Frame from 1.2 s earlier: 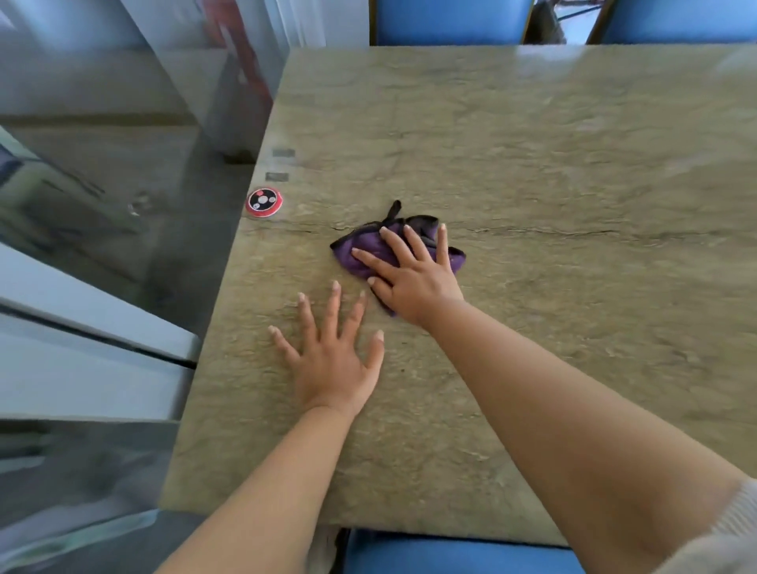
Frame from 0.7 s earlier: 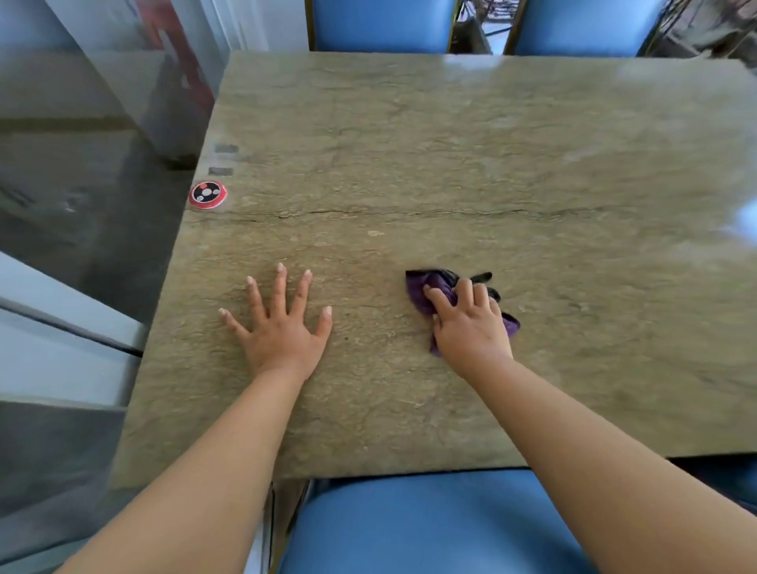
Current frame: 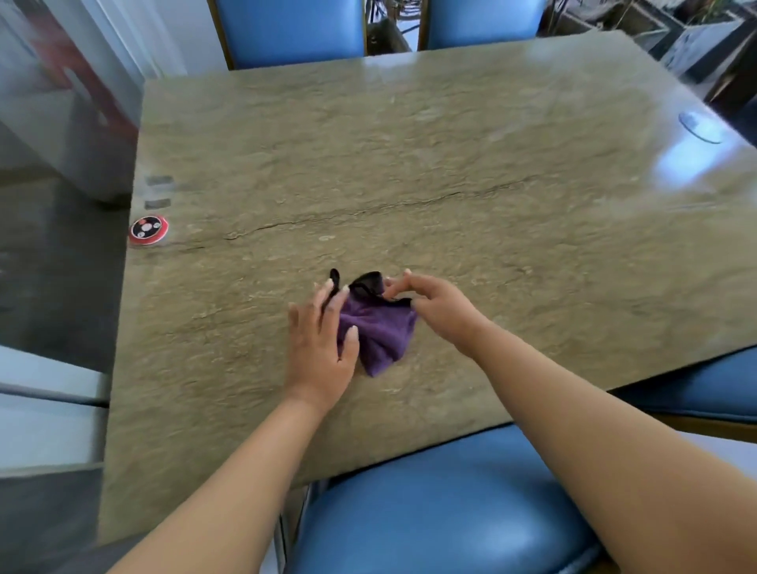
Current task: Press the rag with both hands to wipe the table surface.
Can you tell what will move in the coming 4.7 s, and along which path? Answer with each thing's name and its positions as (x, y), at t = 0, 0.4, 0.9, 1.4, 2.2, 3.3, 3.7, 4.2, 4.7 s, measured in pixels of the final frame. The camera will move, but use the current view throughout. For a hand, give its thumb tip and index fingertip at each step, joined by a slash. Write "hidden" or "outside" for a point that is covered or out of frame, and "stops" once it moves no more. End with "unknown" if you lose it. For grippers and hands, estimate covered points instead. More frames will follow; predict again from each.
purple rag with black trim: (374, 322) (380, 259) (359, 334) (381, 406) (438, 389) (526, 336) (515, 358) (621, 400) (564, 355)
left hand: (353, 326)/(345, 289) (423, 278)/(412, 246) (387, 365)/(391, 330) (386, 449)/(412, 418) (442, 428)/(468, 408) (510, 311)/(497, 285) (472, 314)/(445, 303) (549, 342)/(517, 306) (533, 323)/(505, 304)
right hand: (418, 311)/(384, 298) (515, 311)/(515, 279) (525, 315)/(519, 279) (526, 332)/(505, 299) (568, 323)/(570, 303) (562, 328)/(547, 299) (524, 376)/(486, 355) (644, 388)/(611, 381) (549, 374)/(532, 339)

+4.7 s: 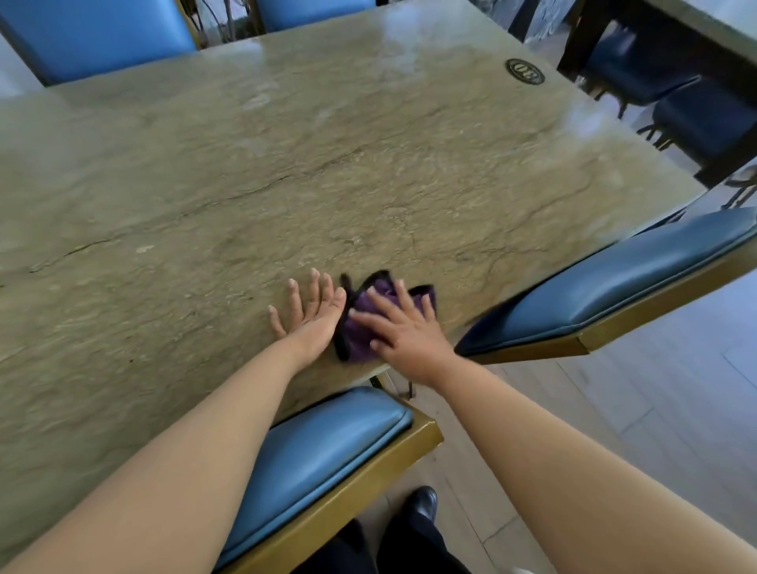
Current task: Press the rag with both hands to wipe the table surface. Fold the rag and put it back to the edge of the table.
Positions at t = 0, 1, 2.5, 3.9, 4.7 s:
purple rag with black trim: (383, 316) (370, 352) (444, 347) (620, 161) (644, 168)
left hand: (343, 292)/(331, 278) (331, 282)/(321, 269) (358, 309)/(352, 292) (617, 149)/(589, 147) (626, 180)/(603, 166)
right hand: (370, 338)/(351, 307) (391, 361)/(361, 372) (455, 340)/(431, 312) (627, 135)/(615, 139) (678, 154)/(653, 145)

